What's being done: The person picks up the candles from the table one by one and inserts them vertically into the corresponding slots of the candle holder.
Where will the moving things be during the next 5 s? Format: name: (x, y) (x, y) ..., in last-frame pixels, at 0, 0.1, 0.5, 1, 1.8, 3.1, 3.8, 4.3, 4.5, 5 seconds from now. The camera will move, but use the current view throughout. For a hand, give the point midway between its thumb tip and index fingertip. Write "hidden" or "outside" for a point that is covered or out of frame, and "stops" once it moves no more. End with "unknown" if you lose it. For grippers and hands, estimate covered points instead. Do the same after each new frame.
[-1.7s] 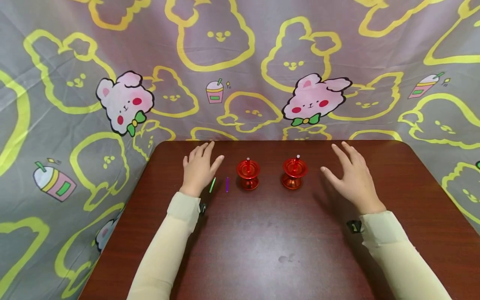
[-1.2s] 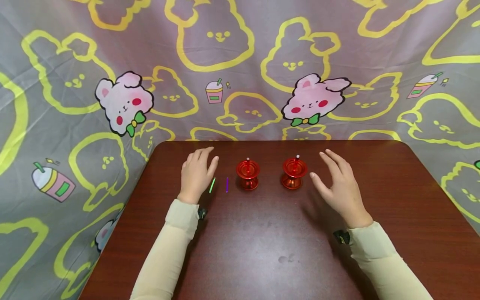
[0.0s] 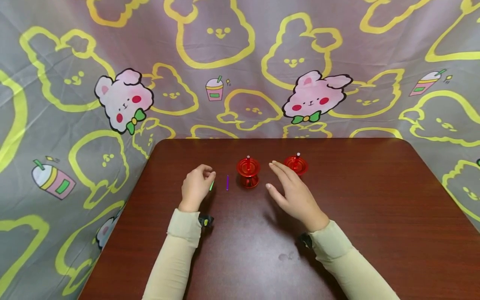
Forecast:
green candle: (212, 183) (212, 183) (212, 183) (212, 183) (213, 182) (214, 179) (214, 175) (218, 175) stops
left hand: (213, 171) (213, 173) (211, 177) (211, 179) (213, 182) (212, 185) (214, 175) (217, 173) stops
right hand: (268, 176) (266, 176) (257, 177) (253, 176) unknown

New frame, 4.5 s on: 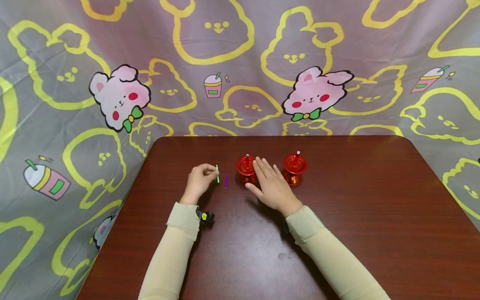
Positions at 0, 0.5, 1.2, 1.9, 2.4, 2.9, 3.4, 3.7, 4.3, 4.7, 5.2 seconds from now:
green candle: (217, 174) (220, 171) (221, 166) (224, 162) (230, 158) (235, 154) (240, 151) (242, 149) (245, 148) stops
left hand: (216, 172) (218, 170) (220, 165) (223, 161) (228, 156) (234, 153) (239, 149) (240, 147) (244, 145) stops

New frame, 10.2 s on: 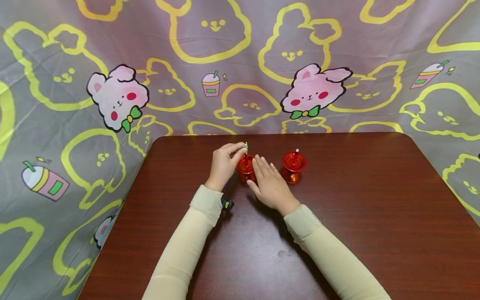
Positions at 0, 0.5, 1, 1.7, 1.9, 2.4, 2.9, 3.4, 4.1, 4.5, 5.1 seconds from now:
left hand: (246, 146) (246, 147) (246, 147) (243, 147) (240, 149) (230, 153) (225, 161) (223, 168) (225, 175) (226, 178) (225, 179)

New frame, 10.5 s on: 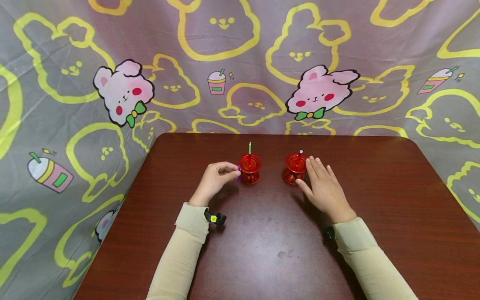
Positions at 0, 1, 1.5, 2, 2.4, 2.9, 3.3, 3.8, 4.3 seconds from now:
purple candle: (239, 174) (256, 172) (264, 167) (269, 163) (276, 159) (281, 159) (284, 155) (288, 147) (294, 144)
left hand: (239, 172) (257, 169) (265, 164) (270, 160) (277, 157) (282, 156) (285, 152) (289, 144) (295, 141)

